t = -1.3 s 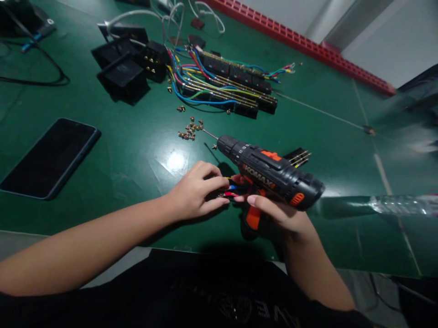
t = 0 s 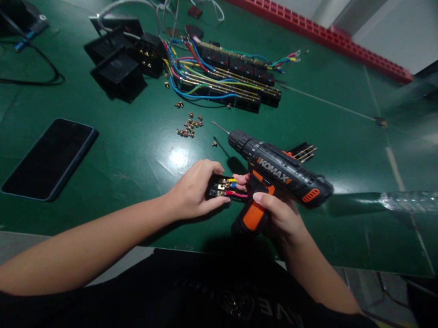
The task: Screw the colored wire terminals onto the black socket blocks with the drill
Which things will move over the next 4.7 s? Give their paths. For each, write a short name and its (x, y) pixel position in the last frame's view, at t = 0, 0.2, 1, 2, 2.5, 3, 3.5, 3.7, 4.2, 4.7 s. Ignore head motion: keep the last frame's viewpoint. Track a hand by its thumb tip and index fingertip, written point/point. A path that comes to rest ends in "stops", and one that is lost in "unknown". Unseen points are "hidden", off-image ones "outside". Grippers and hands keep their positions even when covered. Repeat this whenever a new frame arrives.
left hand: (230, 199)/(224, 175) (230, 197)/(227, 182) (229, 198)/(227, 183) (227, 185)/(224, 172) (232, 176)/(230, 183) (232, 183)/(231, 187) (235, 183)/(227, 185) (234, 180)/(228, 184) (229, 181)/(229, 182) (228, 180)/(228, 180)

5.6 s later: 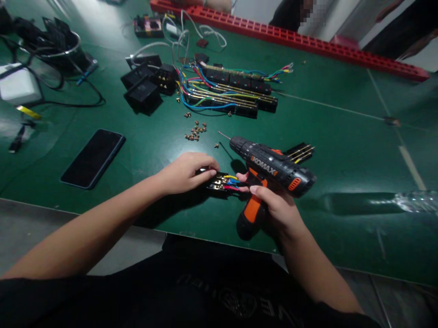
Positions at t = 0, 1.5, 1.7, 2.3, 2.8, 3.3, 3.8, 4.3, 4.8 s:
black and orange cordless drill: (266, 169) (269, 169) (270, 169) (259, 165) (259, 168) (278, 174) (279, 170) (271, 173) (270, 173)
left hand: (216, 173)/(218, 174) (216, 146)/(217, 147) (213, 148)/(215, 149) (217, 166)/(221, 164) (218, 166)/(221, 165) (210, 165)/(220, 164) (220, 151)/(211, 166) (230, 172)/(227, 178) (230, 179)/(228, 180)
right hand: (248, 185)/(246, 170) (248, 185)/(245, 172) (247, 185)/(244, 172) (239, 180)/(239, 175) (240, 186)/(240, 176) (255, 194)/(247, 184) (255, 187)/(255, 164) (248, 189)/(249, 168) (246, 188)/(244, 176)

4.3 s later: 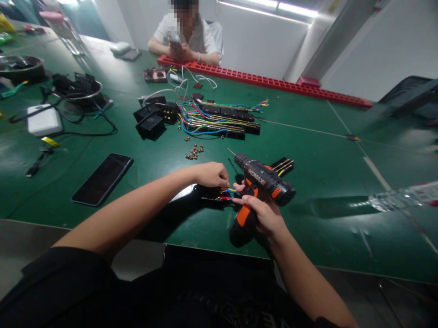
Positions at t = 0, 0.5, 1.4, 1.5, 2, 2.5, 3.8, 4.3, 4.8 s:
black and orange cordless drill: (259, 181) (258, 181) (254, 179) (252, 178) (248, 179) stops
left hand: (226, 185)/(223, 190) (226, 190)/(225, 192) (225, 189)/(225, 192) (226, 189)/(225, 193) (224, 191)/(224, 193) (218, 172)/(222, 176) (215, 183)/(217, 183) (218, 189)/(218, 193) (216, 185)/(219, 190)
right hand: (241, 195)/(241, 179) (240, 195)/(238, 186) (239, 193)/(238, 186) (239, 193)/(237, 186) (235, 194)/(232, 186) (235, 193)/(234, 188) (235, 195)/(233, 191) stops

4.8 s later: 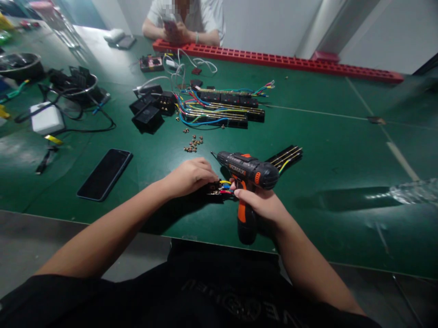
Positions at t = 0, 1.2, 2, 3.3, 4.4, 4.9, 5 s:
left hand: (214, 179)/(218, 184) (215, 181)/(218, 180) (215, 185)/(218, 186) (219, 194)/(217, 185) (212, 184)/(215, 183) stops

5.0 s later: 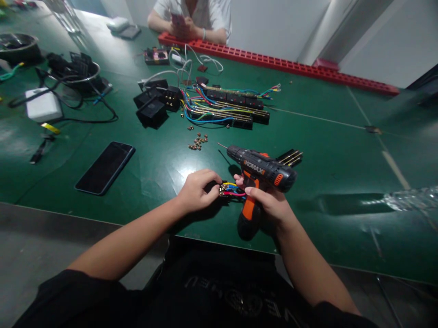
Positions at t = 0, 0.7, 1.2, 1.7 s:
black and orange cordless drill: (257, 172) (311, 174) (316, 172) (324, 172)
left hand: (217, 185)/(221, 185) (220, 190)/(217, 176) (225, 197)/(215, 175) (225, 196)/(216, 175)
right hand: (245, 188)/(241, 181) (309, 196)/(293, 188) (319, 209)/(302, 198) (323, 206)/(309, 201)

